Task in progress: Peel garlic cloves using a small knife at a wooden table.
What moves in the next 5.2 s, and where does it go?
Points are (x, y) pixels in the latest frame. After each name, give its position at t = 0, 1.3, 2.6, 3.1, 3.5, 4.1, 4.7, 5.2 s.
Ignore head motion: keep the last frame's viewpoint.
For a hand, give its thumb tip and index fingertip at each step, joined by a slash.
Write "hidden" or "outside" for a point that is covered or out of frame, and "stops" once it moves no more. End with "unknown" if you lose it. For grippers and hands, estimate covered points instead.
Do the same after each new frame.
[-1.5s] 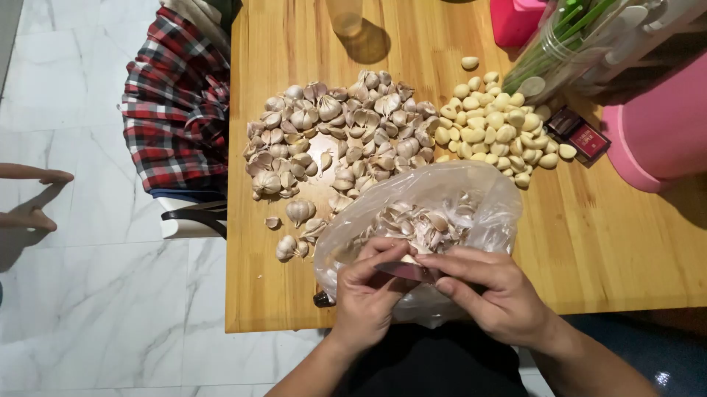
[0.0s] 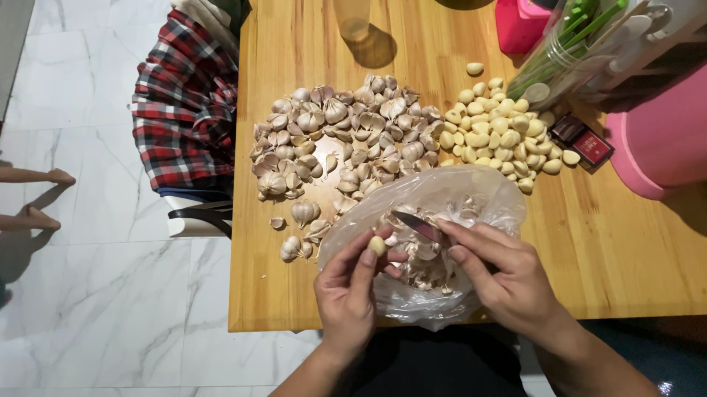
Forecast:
small knife with yellow handle: (440, 237) (538, 113) (493, 202) (484, 222) (453, 269) (457, 279) (442, 285) (441, 283)
garlic clove: hidden hidden hidden (363, 226) (406, 249) (416, 256) (421, 268) (424, 268)
left hand: (369, 255)/(372, 229) (393, 251)/(386, 242) (350, 165)/(357, 149) (358, 238)/(364, 209) (397, 263)/(405, 234) (413, 272)/(415, 236) (422, 290)/(423, 255) (421, 286)/(425, 257)
right hand: (454, 250)/(442, 222) (529, 126)/(535, 112) (485, 223)/(488, 191) (481, 245)/(477, 212) (461, 280)/(447, 242) (461, 288)/(449, 251) (449, 293)/(434, 255) (450, 291)/(435, 260)

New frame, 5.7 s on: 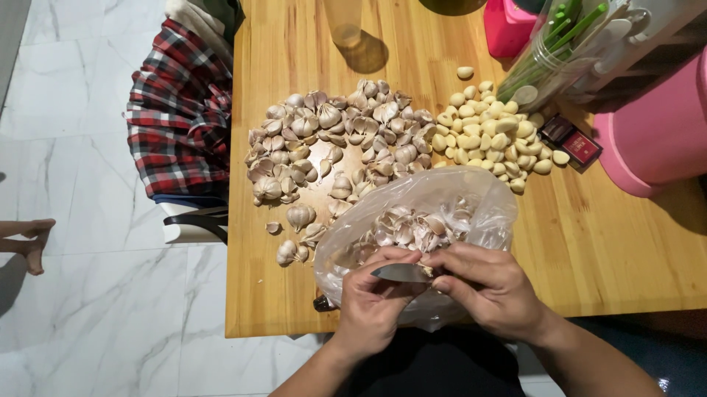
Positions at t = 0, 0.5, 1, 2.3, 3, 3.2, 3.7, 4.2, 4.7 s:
small knife with yellow handle: (429, 275) (436, 270) (467, 228) (431, 280) (433, 277) (438, 270) (436, 284) (435, 281) (435, 268)
garlic clove: (421, 269) (414, 271) (407, 272) (401, 254) (408, 256) (410, 255) (409, 261) stops
left hand: (415, 288)/(421, 258) (417, 279)/(421, 259) (406, 288)/(407, 257) (399, 274)/(387, 231) (402, 276)/(394, 232) (405, 280)/(397, 236) (403, 280)/(395, 235) (404, 278)/(396, 236) (409, 279)/(400, 240)
right hand: (438, 283)/(427, 261) (446, 277)/(432, 261) (470, 241)/(457, 225) (432, 288)/(426, 243) (440, 287)/(434, 243) (440, 282)/(435, 238) (440, 292)/(434, 244) (437, 292)/(431, 244) (436, 279)/(434, 237)

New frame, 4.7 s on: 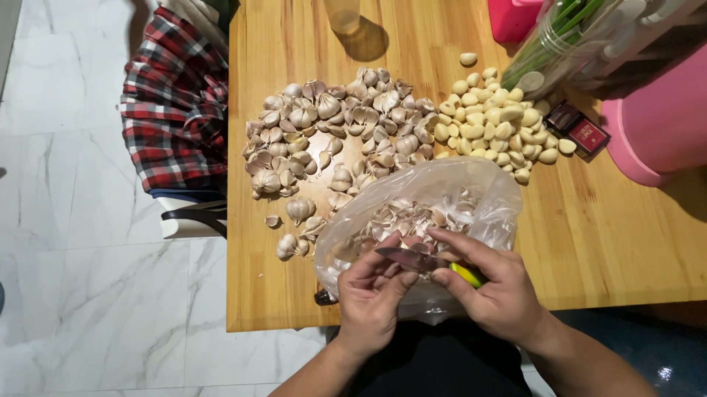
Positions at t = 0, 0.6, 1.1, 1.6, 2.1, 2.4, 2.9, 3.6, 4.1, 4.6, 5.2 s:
small knife with yellow handle: (436, 264) (437, 269) (434, 262) (460, 235) (443, 241) (445, 242) (452, 259) (434, 266) (433, 263) (439, 267) (440, 269)
garlic clove: (413, 255) (419, 256) (424, 256) (408, 256) (396, 252) (398, 255) (403, 254) (408, 264) (405, 260) (411, 257) (414, 261)
left hand: (409, 275)/(400, 235) (414, 276)/(413, 250) (412, 276)/(414, 253) (399, 272)/(395, 240) (390, 269)/(385, 239) (391, 269)/(386, 240) (399, 272)/(392, 240) (406, 278)/(400, 252) (402, 278)/(396, 246) (405, 276)/(397, 243) (408, 277)/(408, 246)
right hand: (437, 275)/(435, 232) (441, 282)/(433, 237) (440, 275)/(427, 247) (467, 252)/(449, 232) (452, 256)/(439, 225) (452, 250)/(435, 222) (458, 269)/(448, 246) (441, 279)/(436, 247) (441, 275)/(434, 244) (448, 282)/(438, 249) (452, 280)/(438, 245)

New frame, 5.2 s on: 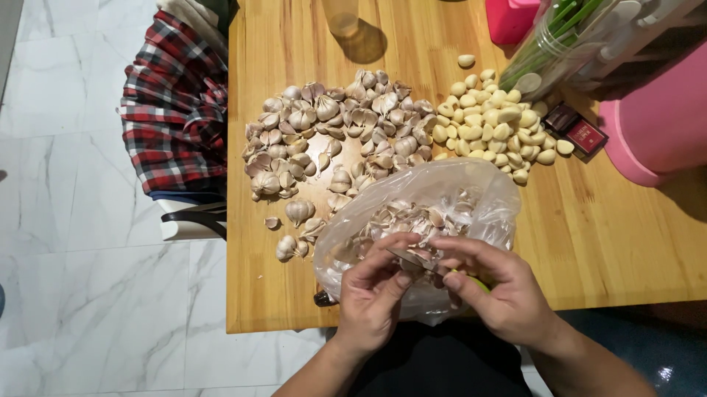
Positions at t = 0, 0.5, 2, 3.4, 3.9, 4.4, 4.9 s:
small knife with yellow handle: (439, 269) (439, 267) (430, 267) (453, 249) (445, 241) (446, 238) (429, 281)
left hand: (407, 277)/(407, 246) (408, 274)/(414, 248) (407, 283)/(406, 255) (405, 280)/(394, 244) (404, 281)/(393, 248) (402, 275)/(393, 245) (413, 285)/(396, 260)
right hand: (450, 281)/(437, 246) (449, 276)/(428, 255) (444, 277)/(426, 247) (464, 259)/(445, 243) (453, 249)/(436, 226) (457, 254)/(455, 230) (438, 293)/(434, 267)

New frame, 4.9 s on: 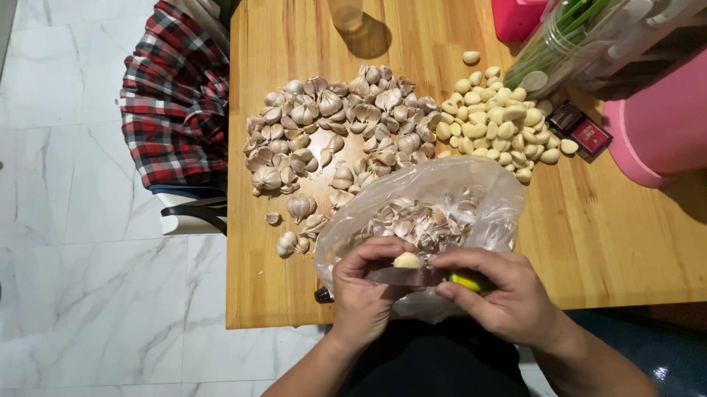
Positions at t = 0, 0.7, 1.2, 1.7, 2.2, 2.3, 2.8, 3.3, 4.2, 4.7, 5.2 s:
small knife with yellow handle: (433, 277) (440, 268) (433, 273) (436, 259) (455, 239) (454, 234) (466, 229) (509, 213) (555, 162) (445, 180) (459, 214)
garlic clove: (407, 261) (408, 264) (416, 259) (412, 254) (403, 255) (394, 251) (399, 244) (478, 198) hidden hidden hidden
left hand: (417, 280)/(401, 255) (410, 279)/(398, 256) (414, 277)/(408, 256) (405, 275)/(397, 238) (398, 269)/(394, 239) (389, 265)/(387, 237) (399, 260)/(389, 232) (406, 256)/(415, 232) (373, 238)/(369, 242) (275, 148)/(273, 123) (305, 158)/(299, 137)
right hand: (443, 288)/(438, 262) (451, 281)/(446, 252) (446, 284)/(428, 259) (449, 273)/(432, 256) (464, 251)/(450, 229) (464, 247)/(449, 224) (457, 244)/(455, 227) (487, 225)/(480, 188) (525, 163)/(524, 138) (447, 196)/(438, 170) (467, 209)/(446, 179)

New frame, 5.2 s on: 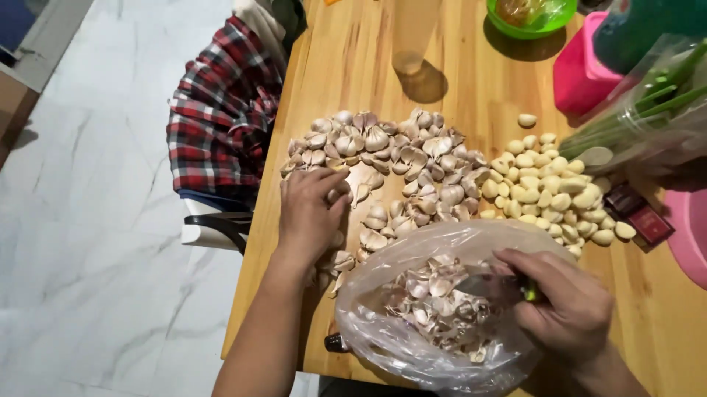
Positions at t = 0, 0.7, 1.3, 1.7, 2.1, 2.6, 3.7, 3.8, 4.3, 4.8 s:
small knife with yellow handle: (513, 288) (495, 276) (490, 278) (486, 277) (493, 263) (395, 206) (391, 172) (415, 189) (484, 263) (486, 338)
garlic clove: hidden hidden hidden hidden (382, 212) (372, 211) (380, 184) (390, 196) (449, 270) (455, 323)
left hand: (349, 193)/(347, 171) (345, 196)/(346, 182) (344, 193)/(345, 183) (349, 191)/(350, 169) (378, 218)/(380, 196) (371, 233)/(366, 210) (347, 207)/(351, 189) (354, 203)/(353, 187) (364, 248)/(358, 218) (431, 330)/(445, 306)
right hand: (521, 283)/(505, 247) (500, 278)/(486, 249) (490, 276)/(481, 252) (489, 278)/(480, 251) (480, 272)/(477, 239) (398, 224)/(387, 201) (382, 197)/(372, 187) (396, 202)/(385, 187) (452, 272)/(446, 260) (463, 342)/(460, 318)

